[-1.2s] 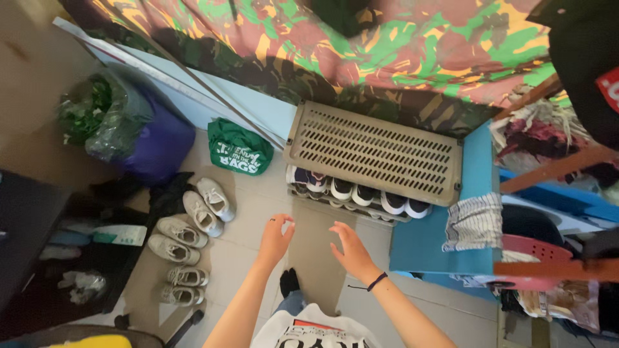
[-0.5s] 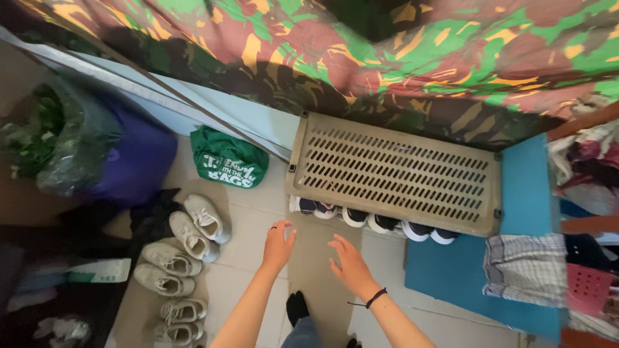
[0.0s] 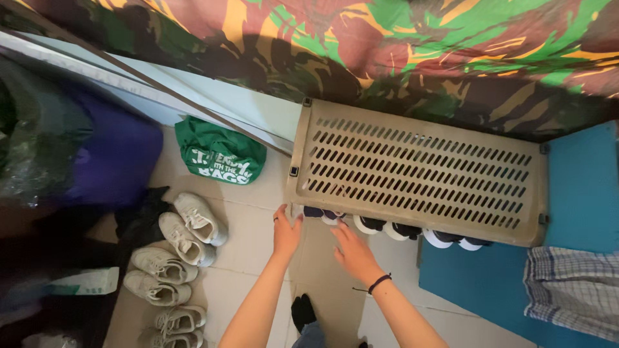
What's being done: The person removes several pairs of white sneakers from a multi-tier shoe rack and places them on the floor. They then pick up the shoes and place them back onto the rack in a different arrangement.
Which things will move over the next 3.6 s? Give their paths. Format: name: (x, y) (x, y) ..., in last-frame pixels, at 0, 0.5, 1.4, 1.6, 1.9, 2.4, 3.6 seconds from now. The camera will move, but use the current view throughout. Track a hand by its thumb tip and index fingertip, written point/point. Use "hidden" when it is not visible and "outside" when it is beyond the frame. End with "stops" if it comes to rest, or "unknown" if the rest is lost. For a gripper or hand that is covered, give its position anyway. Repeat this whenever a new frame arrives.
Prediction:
navy sneaker with white sole: (308, 210) (308, 210) (305, 216) (304, 220) (304, 226) (306, 231) outside
left hand: (301, 216)/(283, 204) (300, 207)/(287, 203) (297, 215)/(293, 217) (296, 225)/(289, 225) (293, 234)/(283, 230) (295, 243)/(285, 236) (323, 340)/(339, 327)
right hand: (336, 249)/(333, 230) (335, 241)/(334, 222) (336, 243)/(335, 216) (337, 243)/(336, 217) (338, 242)/(336, 215) (338, 244)/(335, 220) (370, 301)/(365, 298)

